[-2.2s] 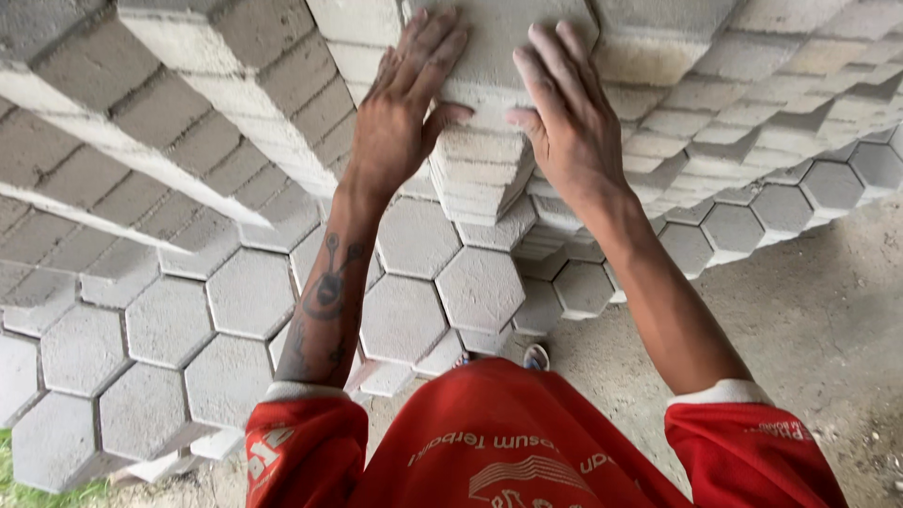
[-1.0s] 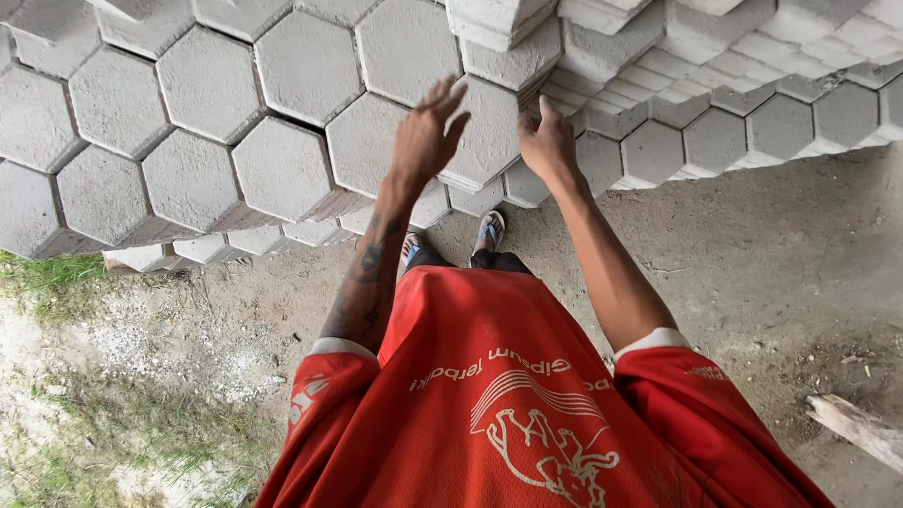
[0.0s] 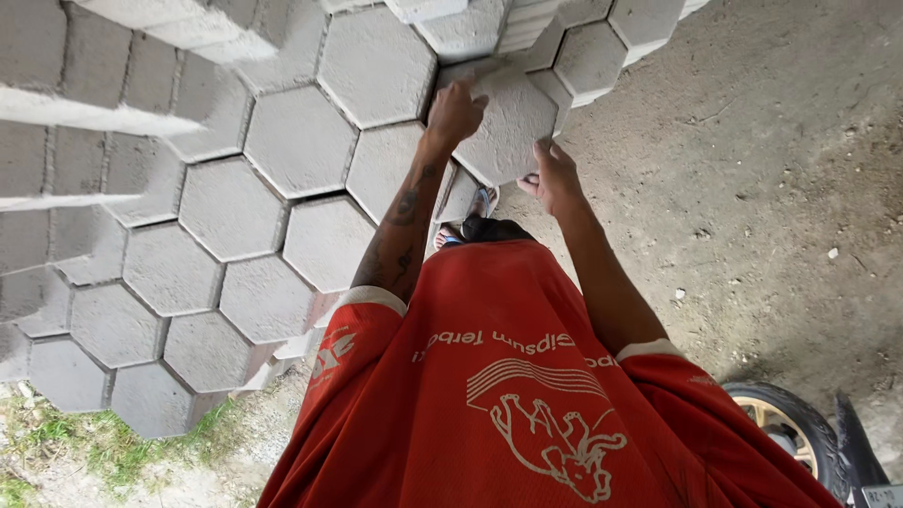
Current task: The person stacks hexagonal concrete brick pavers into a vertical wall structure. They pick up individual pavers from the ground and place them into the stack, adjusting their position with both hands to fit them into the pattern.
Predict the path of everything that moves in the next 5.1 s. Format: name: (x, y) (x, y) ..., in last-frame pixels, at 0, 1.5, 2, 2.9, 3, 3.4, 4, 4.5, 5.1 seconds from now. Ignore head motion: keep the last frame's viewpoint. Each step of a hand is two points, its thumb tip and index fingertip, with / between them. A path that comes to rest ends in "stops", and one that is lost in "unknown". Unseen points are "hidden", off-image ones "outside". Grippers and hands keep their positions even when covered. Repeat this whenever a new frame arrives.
gray hexagonal concrete paver: (499, 124) (315, 41) outside (327, 41) (327, 41) (327, 41) (327, 41) (327, 41) hidden
gray hexagonal concrete paver: (550, 93) (550, 93) (550, 93) (550, 93) (482, 117) (509, 144) (506, 148) (425, 93) (326, 46)
left hand: (481, 98)/(467, 70) (332, 118)/(289, 46) (312, 71)/(273, 4) (443, 130)/(432, 92) (466, 135)/(464, 105) (490, 120)/(492, 86) (533, 94)/(519, 78) (350, 91)/(332, 68) (235, 45)/(214, 22)
right hand: (536, 142)/(549, 141) (343, 119)/(315, 38) (347, 84)/(310, 19) (508, 72)/(524, 73) (510, 78)/(514, 107) (540, 149)/(532, 165) (540, 138)/(542, 150) (439, 74)/(467, 35) (292, 31)/outside

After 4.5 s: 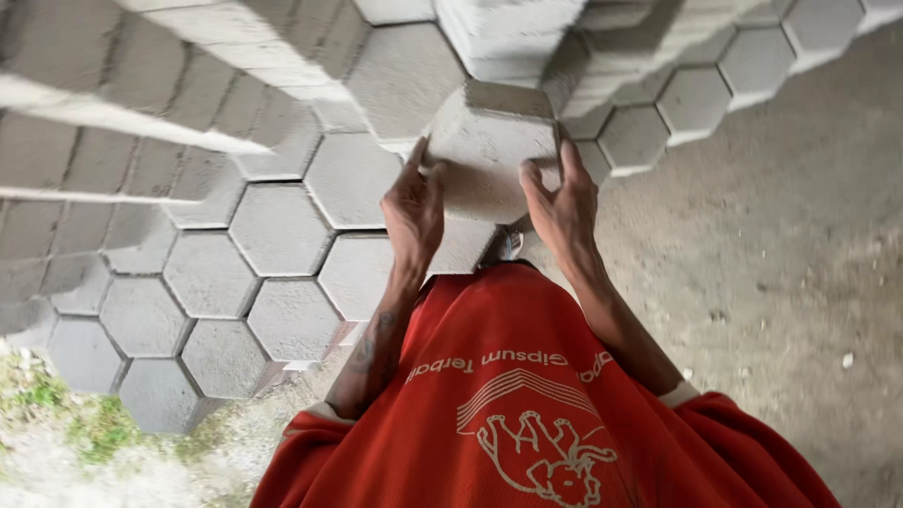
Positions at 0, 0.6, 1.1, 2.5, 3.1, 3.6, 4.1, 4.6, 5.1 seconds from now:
gray hexagonal concrete paver: (490, 158) (393, 101) (396, 85) (395, 72) (395, 72) (395, 72) hidden hidden hidden
gray hexagonal concrete paver: (517, 162) (517, 162) (517, 162) (538, 185) (554, 202) (543, 188) (388, 108) (374, 76) (367, 30)
left hand: (440, 167)/(426, 143) (340, 106)/(324, 81) (382, 154)/(363, 88) (549, 196)/(546, 178) (560, 177)/(550, 161) (527, 171)/(490, 142) (325, 112)/(308, 101) (380, 167)/(358, 96) (362, 117)/(344, 41)
right hand: (524, 166)/(554, 133) (398, 107)/(434, 59) (412, 148)/(386, 100) (573, 184)/(571, 191) (577, 218)/(579, 226) (582, 198)/(602, 185) (423, 103)/(444, 87) (388, 164)/(375, 96) (380, 120)/(362, 60)

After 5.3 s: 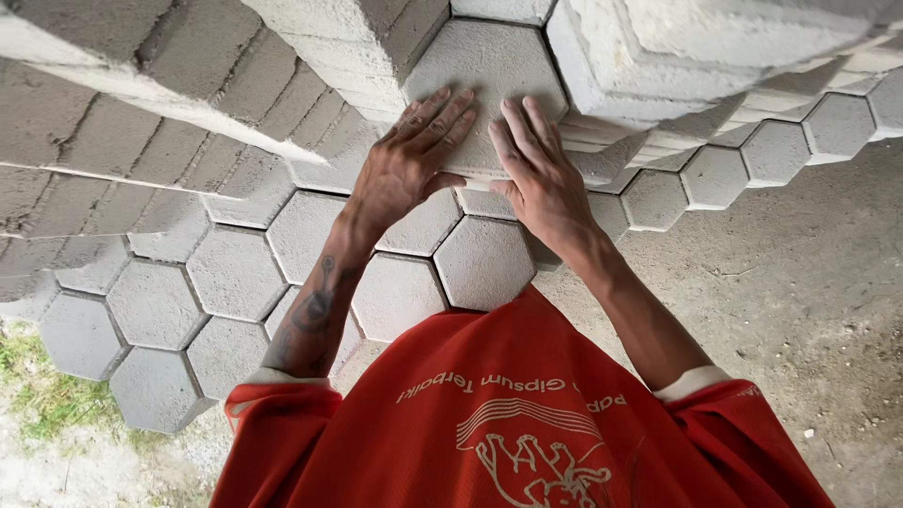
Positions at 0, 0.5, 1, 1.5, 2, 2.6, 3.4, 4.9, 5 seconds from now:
gray hexagonal concrete paver: (485, 90) (487, 135) (487, 135) (487, 135) (487, 135) (487, 135) hidden hidden hidden
gray hexagonal concrete paver: (550, 223) (550, 223) (550, 223) (560, 249) (561, 254) (614, 288) (517, 153) (496, 83) (496, 83)
left hand: (474, 182)/(475, 111) (477, 240)/(464, 220) (568, 330)/(565, 316) (557, 274)/(538, 272) (548, 276)/(534, 275) (597, 332)/(558, 316) (495, 262)/(438, 206) (532, 278)/(524, 253) (560, 296)/(564, 273)
right hand: (485, 186)/(491, 122) (561, 254)/(574, 221) (586, 227)/(598, 220) (589, 254)/(600, 252) (577, 238)/(578, 219) (690, 304)/(686, 263) (597, 275)/(653, 185) (582, 250)/(577, 214) (594, 259)/(585, 232)

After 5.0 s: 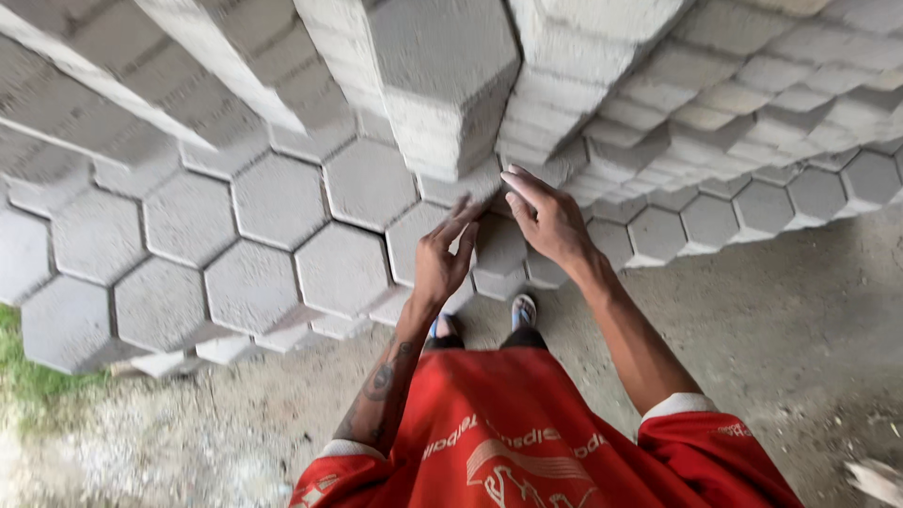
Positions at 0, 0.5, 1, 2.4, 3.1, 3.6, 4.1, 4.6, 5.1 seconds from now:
gray hexagonal concrete paver: (498, 244) (498, 244) (497, 243) (533, 231) (457, 50) (441, 7) outside hidden hidden
left hand: (474, 227)/(478, 201) (515, 293)/(516, 289) (493, 267)/(488, 274) (500, 249)/(462, 227) (403, 60)/(360, 15) (409, 89)/(428, 43) (425, 73)/(428, 9) (519, 263)/(523, 250) (507, 293)/(505, 290)
right hand: (507, 198)/(501, 172) (533, 263)/(538, 260) (512, 242)/(520, 248) (581, 238)/(587, 207) (525, 104)/(558, 44) (474, 92)/(456, 46) (473, 71)/(457, 17) (537, 236)/(530, 223) (534, 250)/(529, 239)

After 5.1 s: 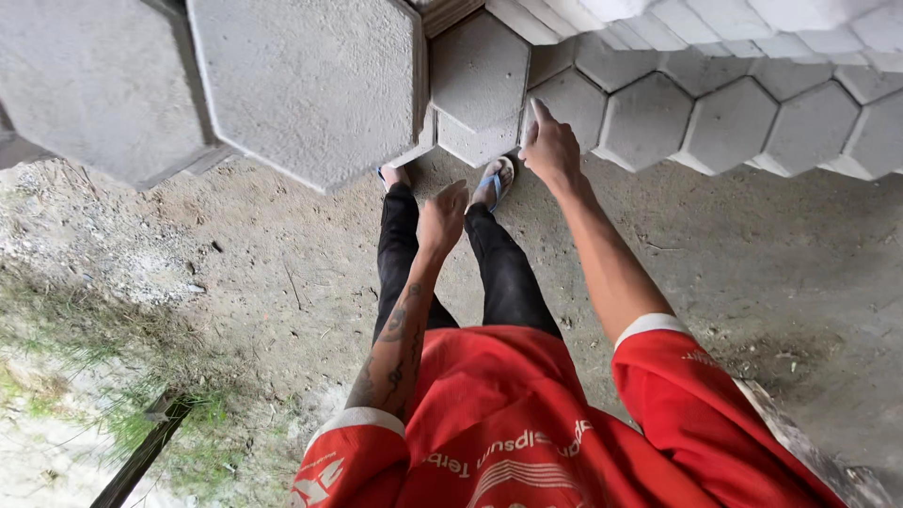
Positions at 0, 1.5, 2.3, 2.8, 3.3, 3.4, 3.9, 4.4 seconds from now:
gray hexagonal concrete paver: (478, 71) (480, 157) hidden hidden hidden hidden hidden hidden
left hand: (463, 188)/(463, 177) (456, 168)/(433, 149) unknown
right hand: (535, 119)/(536, 93) (510, 145)/(526, 141) unknown

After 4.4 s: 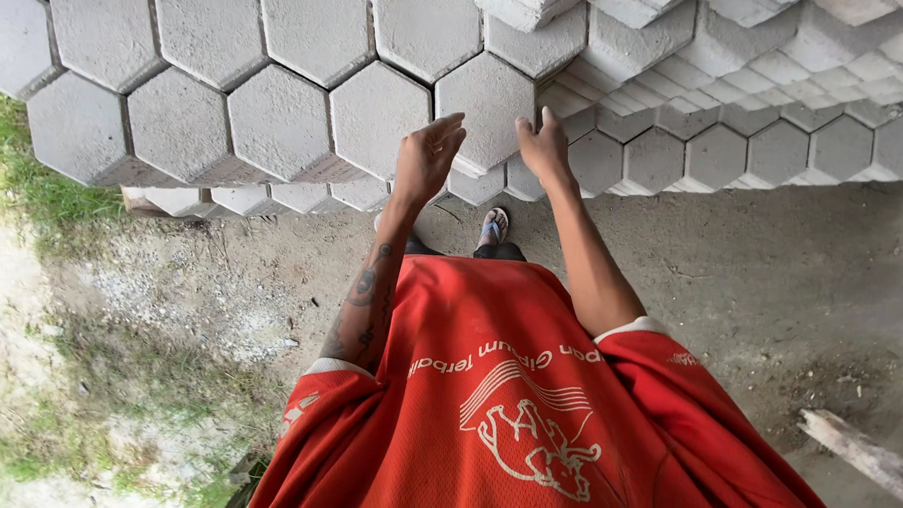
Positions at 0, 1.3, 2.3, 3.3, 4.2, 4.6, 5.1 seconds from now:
gray hexagonal concrete paver: (485, 110) (496, 149) outside outside outside stops
gray hexagonal concrete paver: hidden (486, 85) (486, 85) (486, 85) (486, 112) (493, 150) (518, 137)
left hand: (462, 132)/(463, 113) (510, 114)/(516, 92) outside outside (473, 112)/(487, 94) (500, 118)/(501, 103) (521, 96)/(517, 80)
right hand: (518, 120)/(542, 109) (502, 165)/(504, 188) outside outside (527, 128)/(514, 144) (502, 174)/(512, 180) (544, 145)/(557, 161)

